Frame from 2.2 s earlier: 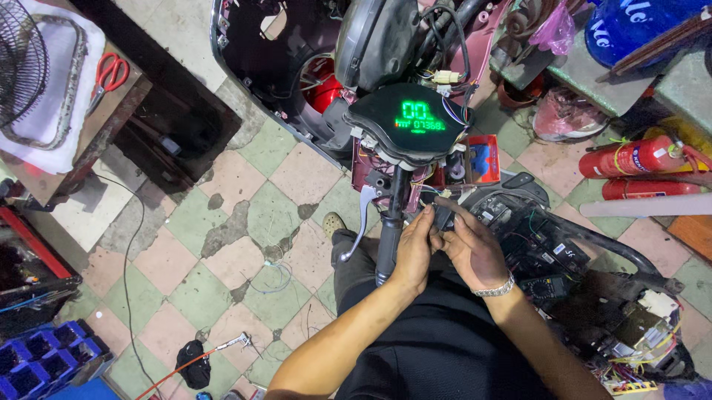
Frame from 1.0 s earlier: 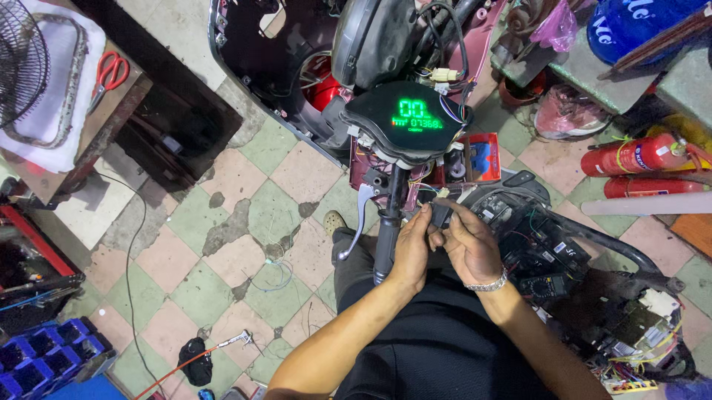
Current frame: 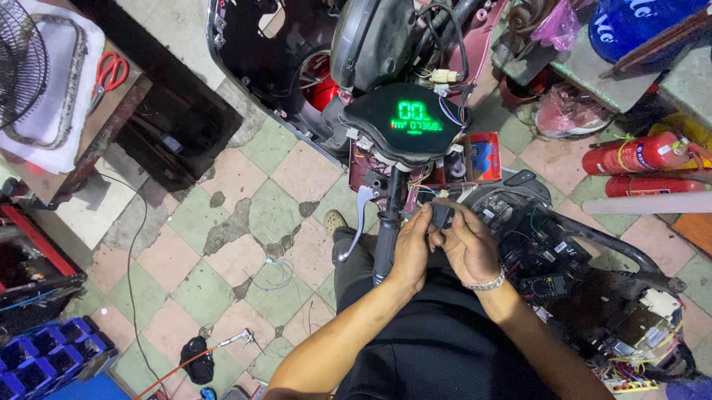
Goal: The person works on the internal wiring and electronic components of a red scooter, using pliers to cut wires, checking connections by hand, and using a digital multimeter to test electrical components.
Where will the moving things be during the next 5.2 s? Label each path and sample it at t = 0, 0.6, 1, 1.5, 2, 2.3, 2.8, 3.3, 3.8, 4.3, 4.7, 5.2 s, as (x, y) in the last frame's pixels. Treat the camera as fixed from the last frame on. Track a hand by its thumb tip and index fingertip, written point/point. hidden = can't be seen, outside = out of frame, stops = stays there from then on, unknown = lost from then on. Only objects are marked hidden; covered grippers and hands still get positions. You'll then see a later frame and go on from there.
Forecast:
small black relay module: (442, 216) (442, 213) (442, 215) (442, 218) (442, 218) (440, 219) (435, 220) (448, 262) (271, 160) hidden hidden hidden
left hand: (425, 207)/(443, 220) (422, 212)/(438, 222) (423, 213)/(437, 222) (424, 209)/(439, 224) (422, 211)/(437, 229) (423, 212)/(437, 231) (423, 238)/(435, 225) (271, 226)/(286, 226) (278, 128)/(286, 130) (331, 61)/(337, 34) (336, 69)/(338, 63) (338, 80)/(341, 81)
right hand: (459, 213)/(438, 202) (462, 216)/(439, 197) (460, 221)/(437, 200) (458, 223)/(436, 202) (456, 225)/(435, 202) (455, 228)/(435, 203) (448, 236)/(440, 206) (430, 245)/(449, 235) (258, 148)/(266, 140) (274, 116)/(286, 115) (335, 95)/(338, 97) (353, 95)/(345, 93)

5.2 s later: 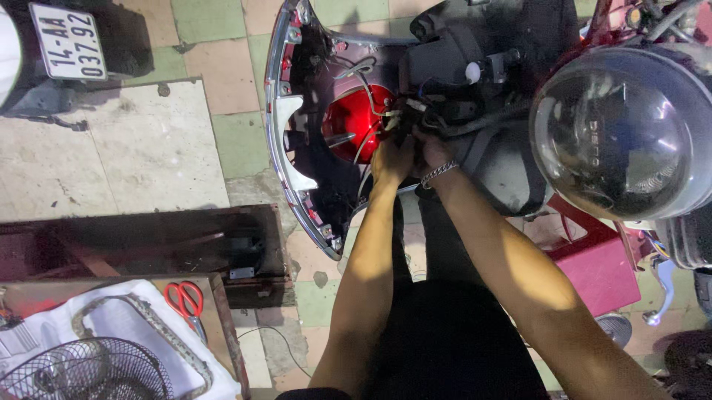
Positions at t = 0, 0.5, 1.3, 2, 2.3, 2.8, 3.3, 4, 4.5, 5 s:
small black relay module: hidden hidden hidden hidden hidden (481, 241) (598, 237) hidden hidden hidden
left hand: (410, 138)/(402, 131) (410, 135)/(401, 136) (411, 153)/(405, 155) (391, 141)/(381, 136) (403, 142)/(399, 138) (454, 220)/(456, 220) (577, 241)/(567, 239) (621, 227)/(612, 226) outside outside
right hand: (414, 128)/(402, 132) (414, 130)/(404, 131) (410, 116)/(399, 112) (424, 133)/(416, 133) (424, 142)/(418, 145) (473, 247)/(468, 235) (593, 239)/(589, 232) outside outside outside

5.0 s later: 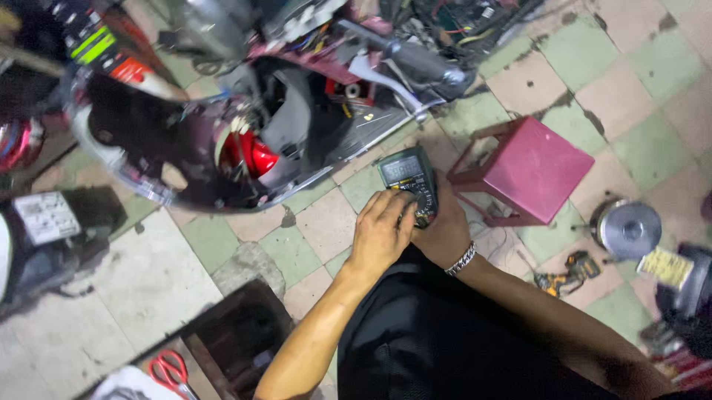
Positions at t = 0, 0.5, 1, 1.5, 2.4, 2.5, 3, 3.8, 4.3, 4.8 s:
green digital multimeter: (409, 184) (288, 187) (282, 119) (273, 119) stops
red and black test probes: hidden (341, 249) (278, 341) (253, 219) (285, 187) (275, 169) (301, 142) (296, 146) (290, 134) (293, 133)
left hand: (413, 207)/(412, 197) (349, 270)/(345, 265) (282, 322)/(286, 333) (266, 221)/(265, 222) (310, 223)/(309, 204) (293, 202)/(292, 184) (296, 154)/(282, 146) (295, 159)/(287, 152) (287, 142)/(284, 141) (269, 151)/(270, 151)
right hand: (405, 219)/(435, 169) (295, 200)/(301, 187) (278, 147)/(307, 116) (281, 142)/(299, 104) (265, 175)/(270, 187) (274, 155)/(277, 163) (299, 137)/(307, 138) (290, 138)/(298, 136) stops

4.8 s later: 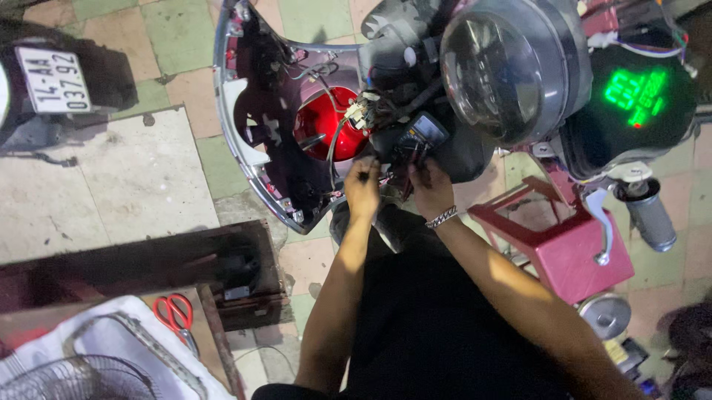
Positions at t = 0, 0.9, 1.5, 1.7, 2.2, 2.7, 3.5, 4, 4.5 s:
left hand: (376, 166)/(375, 164) (186, 308)/(171, 288) (31, 323)/(33, 293) (62, 333)/(57, 321) outside outside outside outside outside
right hand: (411, 169)/(413, 168) (215, 261)/(202, 267) (82, 253)/(68, 230) (140, 283)/(138, 276) (172, 358)/(178, 355) outside outside outside outside

